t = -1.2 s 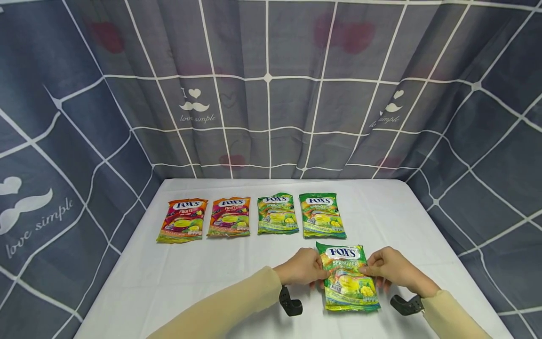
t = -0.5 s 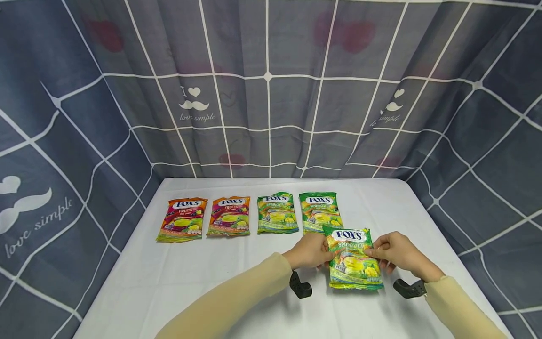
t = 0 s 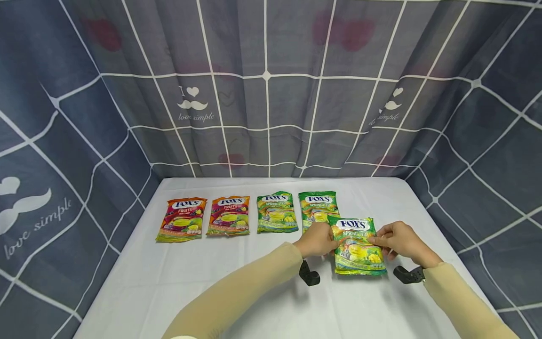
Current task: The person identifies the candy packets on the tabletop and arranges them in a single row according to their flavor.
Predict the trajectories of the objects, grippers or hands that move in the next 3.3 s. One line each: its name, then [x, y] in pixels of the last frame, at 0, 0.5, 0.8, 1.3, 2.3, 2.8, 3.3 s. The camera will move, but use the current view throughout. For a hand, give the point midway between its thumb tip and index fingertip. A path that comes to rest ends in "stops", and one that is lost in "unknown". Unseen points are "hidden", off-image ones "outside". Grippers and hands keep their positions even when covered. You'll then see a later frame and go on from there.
green Fox's candy packet: [357, 246] [361, 237] [361, 231] [361, 223] [364, 215] stops
left hand: [336, 252] [339, 242] [341, 236] [341, 226] [348, 220] stops
right hand: [373, 244] [376, 234] [377, 229] [377, 221] [379, 213] stops

